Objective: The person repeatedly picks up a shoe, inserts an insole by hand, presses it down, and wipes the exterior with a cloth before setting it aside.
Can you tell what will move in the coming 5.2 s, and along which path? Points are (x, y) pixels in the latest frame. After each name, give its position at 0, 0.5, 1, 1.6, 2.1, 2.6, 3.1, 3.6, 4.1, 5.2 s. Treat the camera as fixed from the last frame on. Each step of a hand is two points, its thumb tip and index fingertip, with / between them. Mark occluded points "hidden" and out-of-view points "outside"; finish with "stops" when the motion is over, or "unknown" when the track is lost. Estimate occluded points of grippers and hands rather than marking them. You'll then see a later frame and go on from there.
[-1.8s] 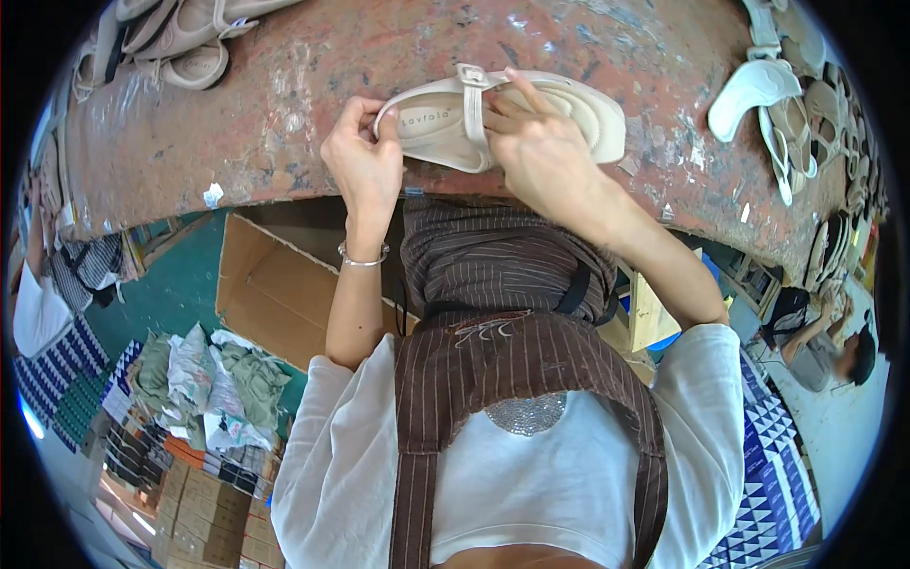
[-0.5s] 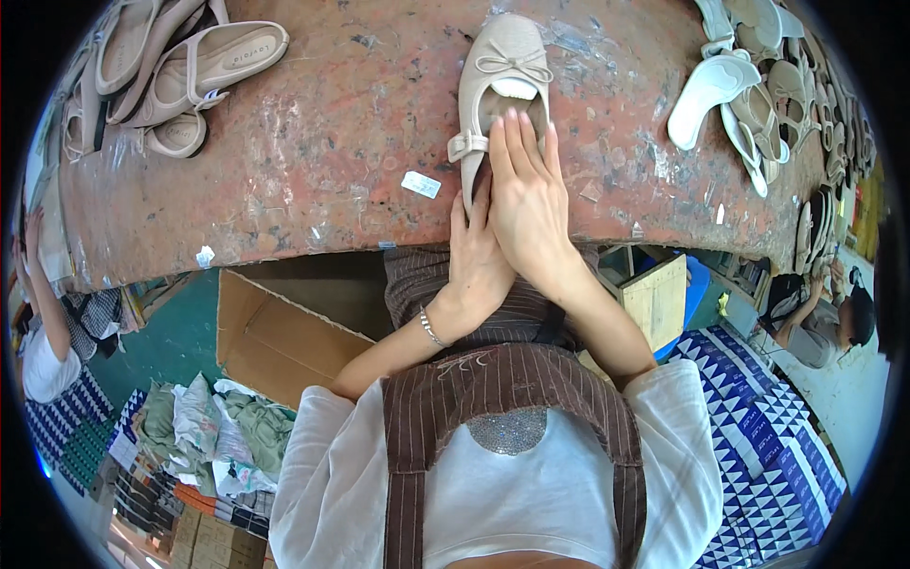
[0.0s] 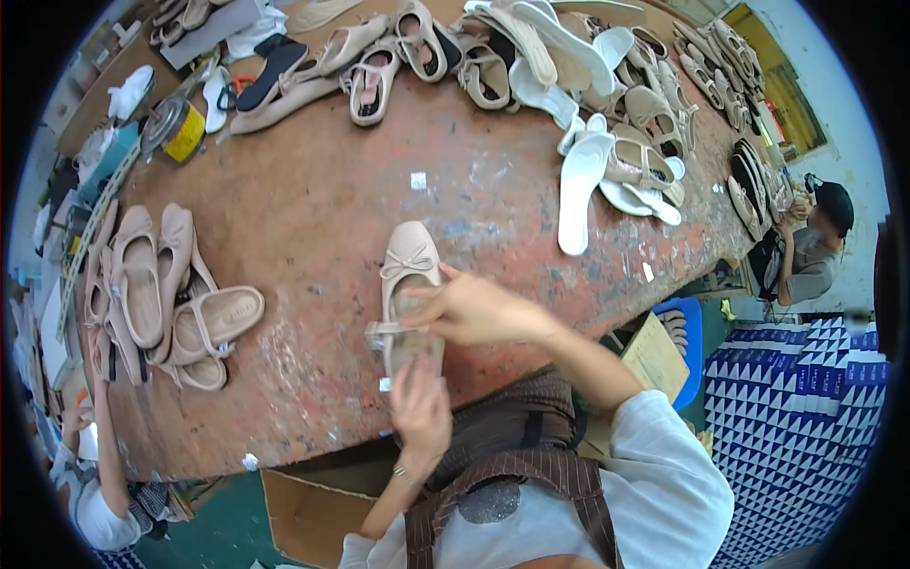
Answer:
beige bow flat shoe: (411, 306) (131, 293) stops
beige bow flat shoe: (273, 75) (273, 75) (300, 69) (416, 318) (426, 346) (422, 347) (435, 349) (453, 312) (449, 299) (440, 296)
beige insole with white underside: hidden (534, 36) (641, 125) (623, 277) (495, 341) (437, 349) (443, 350) (450, 321) (458, 326) hidden
left hand: (434, 383)/(427, 363) (215, 160)/(192, 131) (278, 118)/(269, 73) (361, 343)/(400, 330) (379, 383)/(345, 371) (390, 373)/(355, 361) (364, 363)/(359, 360) (423, 382)/(413, 388) (479, 392)/(466, 363) (484, 374)/(471, 354)
right hand: (435, 299)/(424, 291) (526, 58)/(549, 44) (675, 156)/(650, 114) (645, 237)/(604, 206) (485, 355)/(465, 347) (420, 367)/(406, 362) (428, 377)/(392, 374) (482, 263)/(471, 249) (456, 335)/(443, 307) (439, 300)/(439, 290)

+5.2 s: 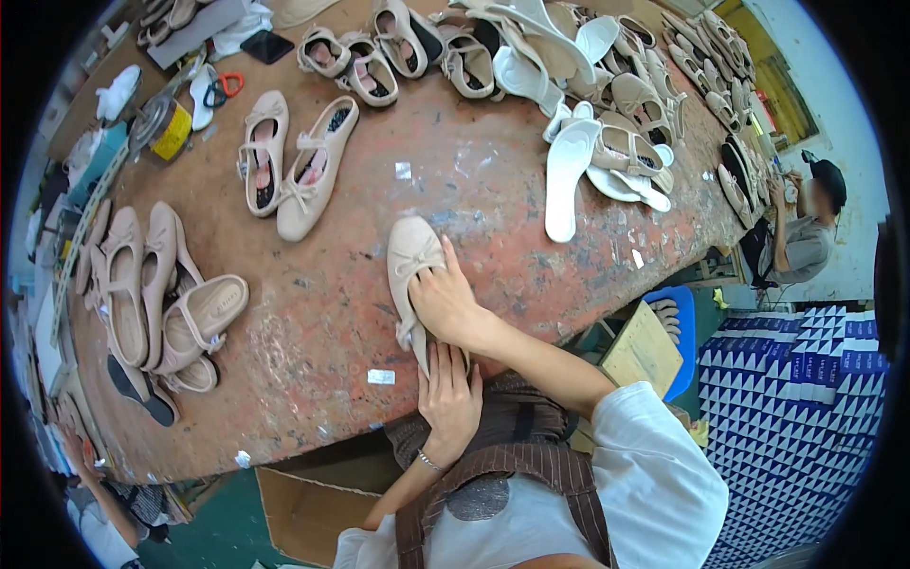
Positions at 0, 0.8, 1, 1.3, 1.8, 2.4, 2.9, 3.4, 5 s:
beige bow flat shoe: (419, 292) (148, 297) stops
beige bow flat shoe: (317, 168) (334, 133) (342, 150) (411, 327) (405, 336) (341, 191) (385, 346) (368, 369) (322, 388)
beige insole with white underside: hidden (538, 103) (559, 179) (580, 267) (552, 295) (524, 253) stops
beige insole with white underside: (567, 175) (567, 175) (567, 175) (567, 175) (567, 175) (562, 181) (547, 248) (430, 337) (372, 361)
left hand: (466, 368)/(452, 348) (321, 192)/(306, 167) (328, 199)/(317, 192) (363, 322)/(366, 317) (357, 323)/(364, 281) (293, 234)/(289, 218) (317, 371)/(312, 357) (356, 389)/(305, 381) (346, 380)/(322, 377)
right hand: (417, 296)/(416, 285) (524, 98)/(517, 85) (556, 147)/(530, 126) (610, 209)/(552, 197) (554, 259)/(522, 245) (581, 211)/(554, 182) (545, 231)/(518, 190) (455, 340)/(427, 302) (397, 360)/(367, 364)

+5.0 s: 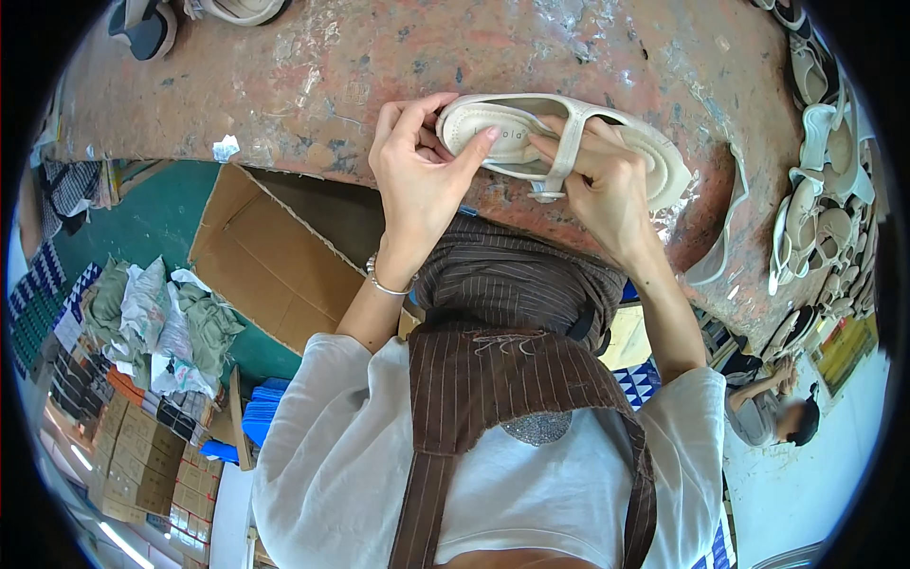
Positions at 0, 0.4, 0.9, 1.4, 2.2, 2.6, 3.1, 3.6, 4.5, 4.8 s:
beige bow flat shoe: (555, 142) (555, 153) (555, 143) (631, 128) (608, 110) (589, 88) hidden hidden hidden hidden
beige bow flat shoe: outside outside outside outside outside outside outside (683, 48) (591, 163) (588, 161)
beige insole with white underside: (734, 211) (734, 211) (734, 211) (734, 211) (734, 211) (734, 211) (725, 194) (737, 279) (628, 191) (615, 181)
beige insole with white underside: (569, 149) (577, 164) (582, 160) (621, 199) (614, 117) hidden hidden hidden hidden hidden
left hand: (493, 131)/(456, 100) (463, 115)/(454, 104) (448, 102)/(448, 106) (591, 221)/(604, 174) (570, 204)/(578, 175) (568, 196)/(571, 168) unknown
right hand: (568, 166)/(535, 138) (535, 179)/(486, 143) (569, 184)/(559, 159) (601, 201)/(610, 176) (585, 125)/(590, 94) (584, 84)/(577, 81) (712, 196)/(738, 177) (767, 264)/(761, 229) (584, 171)/(586, 161) (568, 165)/(568, 156)

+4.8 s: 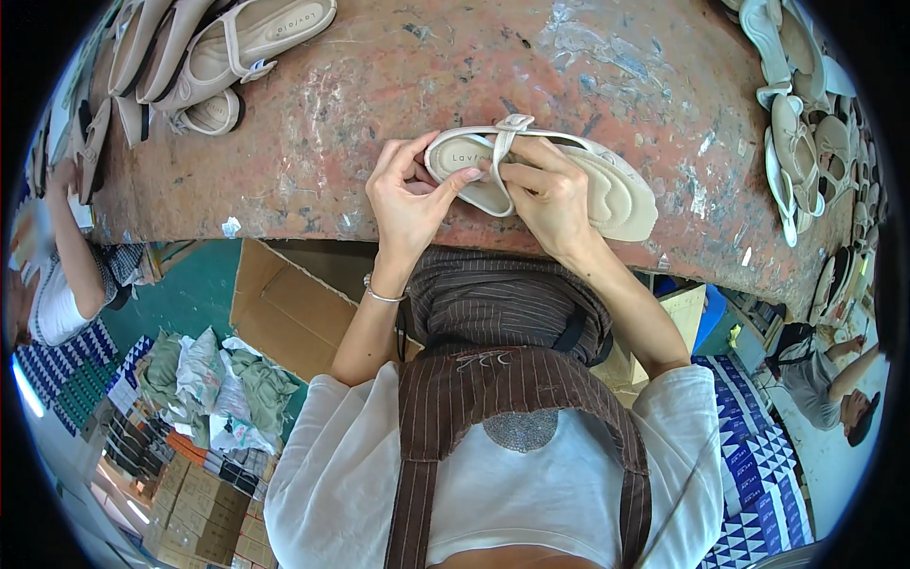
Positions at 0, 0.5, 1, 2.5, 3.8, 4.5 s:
beige bow flat shoe: (526, 168) (531, 172) (552, 152) (572, 117) hidden hidden
beige insole with white underside: (547, 178) (555, 179) (571, 157) (586, 137) hidden hidden
beige insole with white underside: hidden hidden hidden hidden (811, 61) (745, 240)
left hand: (473, 172)/(438, 135) (440, 143)/(438, 140) (465, 182)/(454, 190) (561, 227)/(570, 191) unknown
right hand: (500, 177)/(494, 169) (510, 200)/(471, 173) (604, 149)/(596, 129) (569, 138)/(586, 99) (807, 81)/(805, 74) (768, 232)/(748, 235)

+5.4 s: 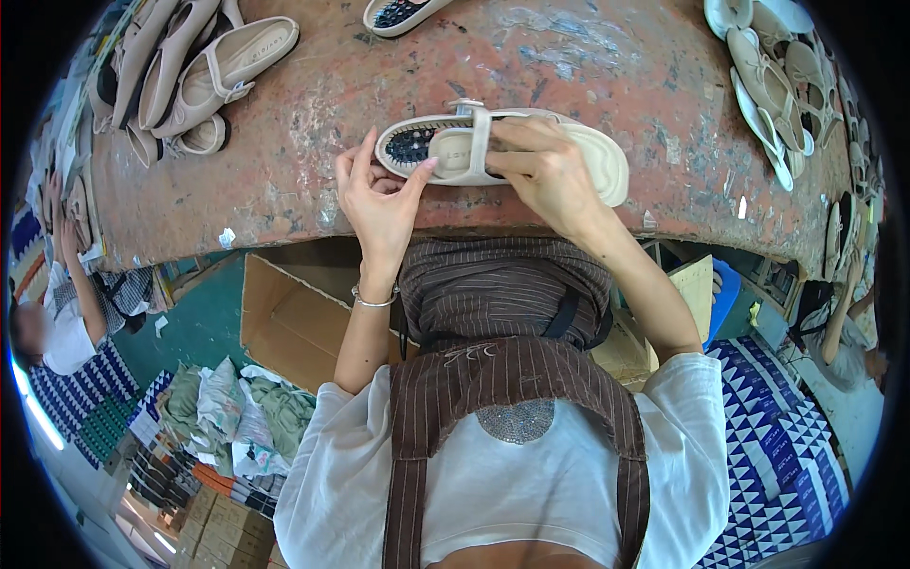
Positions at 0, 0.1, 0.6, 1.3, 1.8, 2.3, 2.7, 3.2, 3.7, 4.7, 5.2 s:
beige bow flat shoe: (491, 147) (489, 147) (489, 156) (506, 119) (529, 95) (532, 95) (525, 97) (191, 37) (148, 8) hidden hidden
beige bow flat shoe: (405, 13) (405, 13) (405, 13) (405, 13) (405, 13) (405, 13) (405, 13) (405, 13) (405, 13) (405, 13) (468, 118)
beige insole with white underside: (529, 156) (518, 153) (500, 156) (516, 114) (537, 116) (537, 99) (535, 104) hidden hidden hidden hidden
beige insole with white underside: hidden hidden hidden hidden hidden hidden hidden hidden hidden (716, 157) (602, 137)
beige insole with white underside: hidden hidden hidden hidden hidden hidden hidden hidden (761, 4) (650, 85) (664, 42)
left hand: (432, 162)/(382, 131) (433, 164)/(386, 132) (415, 145)/(397, 138) (439, 172)/(431, 174) (540, 212)/(537, 165) (528, 208)/(530, 175) (526, 214)/(528, 179) (228, 140)/(215, 127) outside (672, 94)/(622, 35) (383, 136)/(347, 116)
right hand: (507, 166)/(493, 155) (489, 163)/(476, 154) (464, 166)/(452, 152) (566, 89)/(563, 69) (532, 135)/(520, 98) (533, 102)/(525, 67) (525, 97)/(528, 70) outside unknown

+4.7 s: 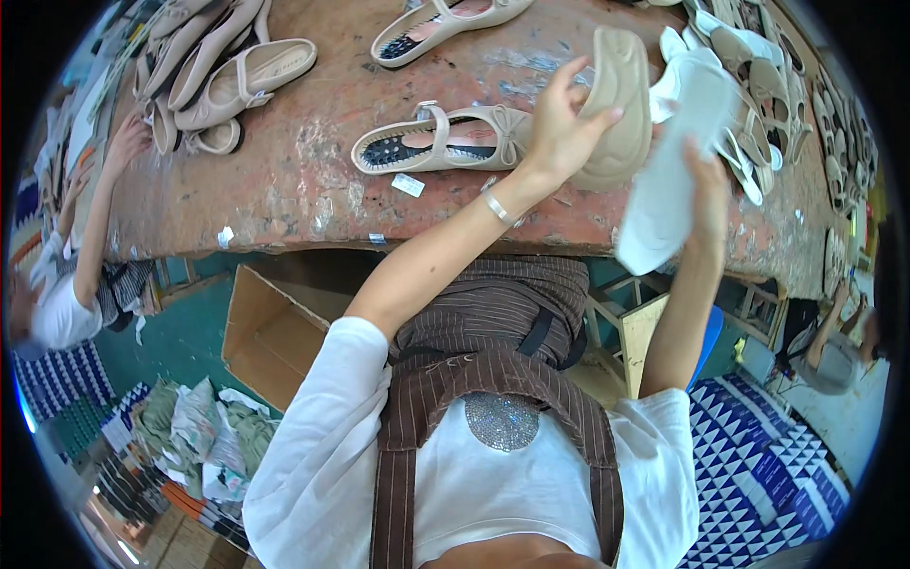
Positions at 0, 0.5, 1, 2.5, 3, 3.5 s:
beige bow flat shoe: (448, 141) (454, 143) (456, 152) (483, 122) stops
beige insole with white underside: (677, 168) (568, 153) (462, 145) (487, 152) (488, 121) (477, 118)
beige insole with white underside: (616, 111) (628, 72) stops
left hand: (627, 110)/(588, 66) (379, 150)/(350, 131) (393, 159)/(372, 147) (510, 236)/(503, 195) (499, 215)/(499, 182) (498, 227)/(500, 193)
right hand: (694, 135)/(666, 122) (549, 164)/(537, 136) (436, 156)/(426, 149) (494, 182)/(486, 145) (484, 119)/(477, 103) (470, 127)/(479, 95)

